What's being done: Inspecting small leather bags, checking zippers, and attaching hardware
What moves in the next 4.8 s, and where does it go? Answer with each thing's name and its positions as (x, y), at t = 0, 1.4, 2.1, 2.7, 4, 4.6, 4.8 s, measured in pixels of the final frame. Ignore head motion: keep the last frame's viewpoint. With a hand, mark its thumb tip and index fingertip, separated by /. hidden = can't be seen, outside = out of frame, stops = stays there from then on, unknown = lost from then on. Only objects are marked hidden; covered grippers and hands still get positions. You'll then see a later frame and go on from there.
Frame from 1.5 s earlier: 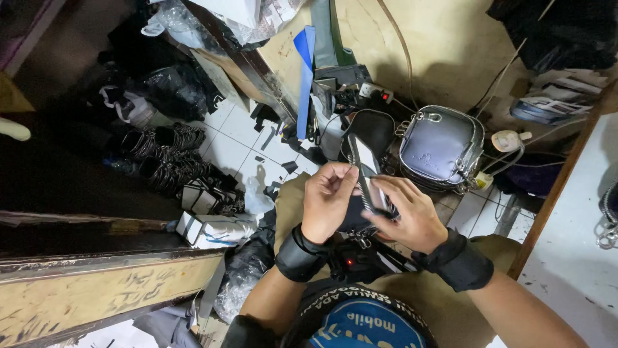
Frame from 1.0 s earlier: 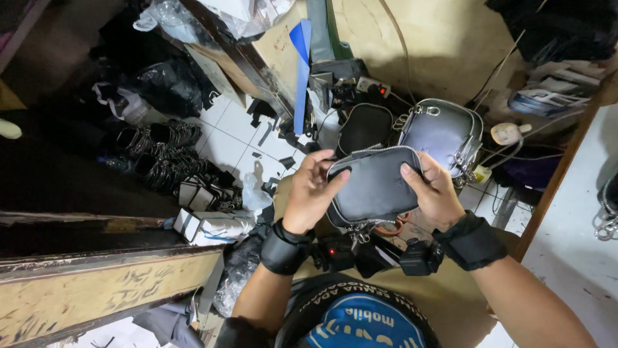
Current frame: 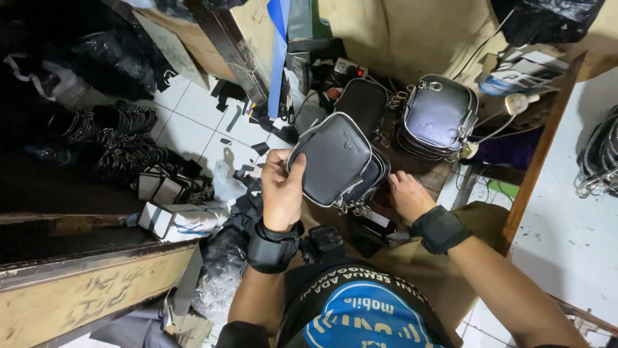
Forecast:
dark gray leather bag panel with white backing: (331, 159) (347, 162) (347, 159) (353, 162) (372, 144) stops
scissors with orange handles: hidden (455, 229) (476, 235) (453, 216) (411, 153) stops
left hand: (302, 155)/(299, 157) (322, 156)/(325, 151) (324, 156)/(326, 147) (329, 157)/(331, 149) (329, 135)/(338, 136) stops
right hand: (392, 193)/(390, 177) (457, 228)/(470, 221) (506, 239)/(485, 220) (484, 235)/(463, 210) (402, 171)/(403, 138) (407, 167)/(408, 138) (408, 165)/(407, 140)

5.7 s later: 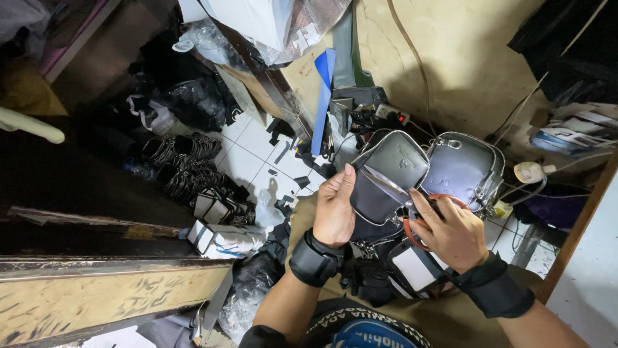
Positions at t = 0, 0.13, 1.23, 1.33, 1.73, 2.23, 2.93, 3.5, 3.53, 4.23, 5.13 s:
dark gray leather bag panel with white backing: (388, 178) (390, 178) (383, 178) (382, 178) (391, 187) (396, 182) (365, 172) (377, 177) (376, 177) (420, 191) (423, 193)
scissors with orange handles: (408, 201) (409, 202) (452, 181) (455, 180) (459, 182) (464, 181) (431, 194) (408, 229) (408, 231) (419, 232) (419, 232)
left hand: (347, 163)/(366, 173) (347, 164)/(366, 173) (338, 164)/(354, 163) (336, 165)/(353, 164) (345, 168)/(355, 167) (389, 223)/(408, 183) (333, 174)/(331, 171) (345, 178)/(344, 175) (347, 178)/(346, 176) (401, 195)/(410, 188) (401, 203)/(416, 194)
right hand: (410, 218)/(410, 190) (408, 219)/(409, 189) (439, 194)/(446, 179) (434, 194)/(446, 175) (430, 191)/(442, 176) (430, 190)/(446, 176) (416, 207)/(430, 193) (412, 236)/(408, 220) (412, 237)/(406, 220) (417, 203)/(415, 194) (428, 194)/(423, 196)

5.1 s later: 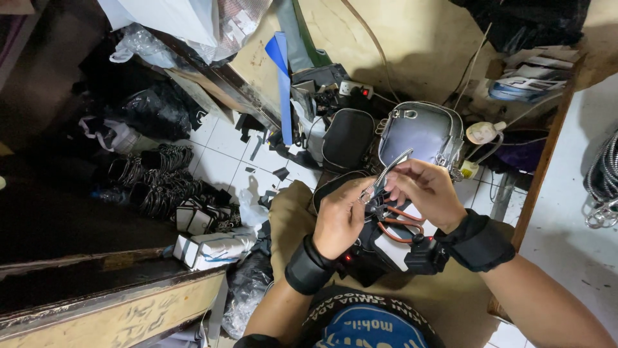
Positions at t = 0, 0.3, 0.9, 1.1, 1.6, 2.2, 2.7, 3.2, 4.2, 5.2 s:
dark gray leather bag panel with white backing: (386, 177) (387, 177) (385, 177) (386, 177) (383, 179) (377, 183) (374, 181) (368, 183) (378, 194) (374, 204)
left hand: (363, 192)/(376, 180) (367, 194)/(383, 180) (369, 194)/(382, 181) (360, 188)/(371, 175) (355, 188)/(371, 177) (353, 189)/(363, 178) (356, 187)/(362, 178) (351, 181)/(354, 173) (367, 191)/(371, 176) (361, 188)/(362, 177)
right hand: (393, 175)/(390, 179) (396, 179)/(391, 180) (394, 180)/(388, 178) (399, 178)/(390, 176) (396, 184)/(386, 178) (391, 186)/(386, 179) (391, 187)/(386, 181) (382, 201)/(371, 199) (380, 183)/(376, 179) (389, 184)/(386, 180)

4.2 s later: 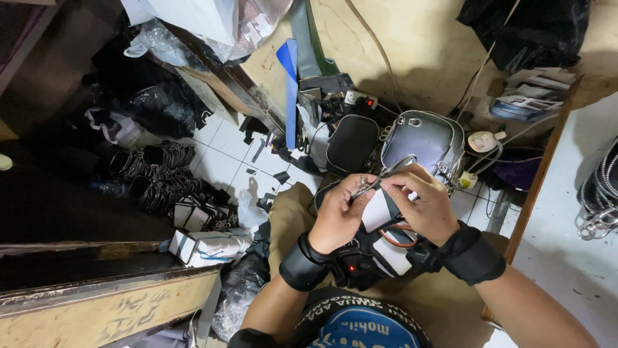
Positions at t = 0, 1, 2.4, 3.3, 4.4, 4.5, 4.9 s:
dark gray leather bag panel with white backing: (383, 196) (379, 205) (378, 203) (373, 210) (378, 195) stops
left hand: (373, 192)/(377, 178) (368, 189)/(368, 179) (364, 186)/(370, 178) (366, 188)/(370, 182) (364, 185)/(367, 171) stops
right hand: (385, 185)/(382, 181) (393, 187)/(391, 184) (380, 197)/(376, 188) (375, 200)/(376, 198) (381, 196)/(385, 181) (381, 195)/(387, 181) (387, 193)/(388, 188)

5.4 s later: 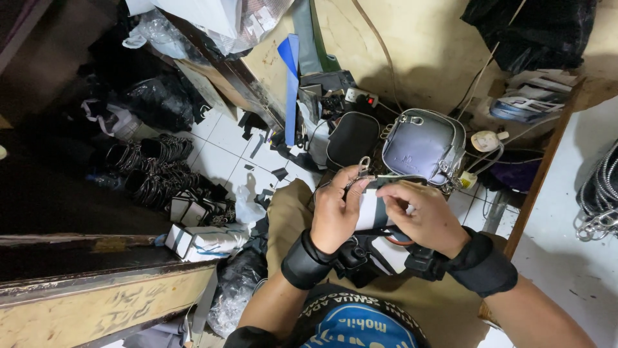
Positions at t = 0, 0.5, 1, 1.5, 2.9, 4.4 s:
right hand: (387, 200)/(378, 195) (386, 192)/(385, 182) (386, 187)/(383, 184) (386, 188)/(386, 183) (381, 200)/(383, 195) (385, 193)/(386, 188)

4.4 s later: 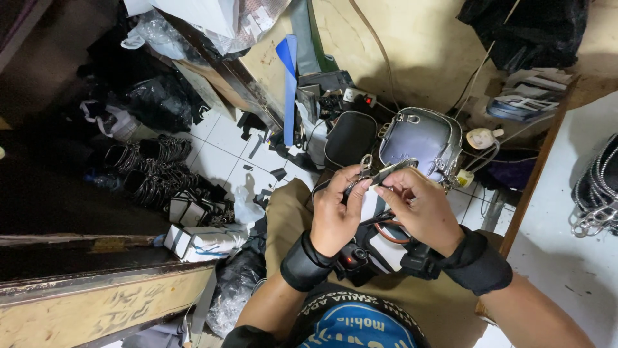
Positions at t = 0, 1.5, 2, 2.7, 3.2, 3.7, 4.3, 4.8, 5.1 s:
left hand: (364, 182)/(362, 169) (365, 182)/(362, 170) (366, 181)/(363, 170) (376, 190)/(374, 177) (363, 181)/(361, 170) (372, 186)/(368, 173) (371, 185)/(369, 172) (360, 183)/(360, 169) (366, 184)/(364, 171)
right hand: (383, 192)/(384, 187) (385, 202)/(373, 198) (388, 188)/(388, 178) (390, 188)/(387, 187) (393, 187)/(391, 186) (387, 186)/(388, 184) (389, 186)/(391, 186) (393, 191)/(394, 193) (386, 190)/(388, 187)

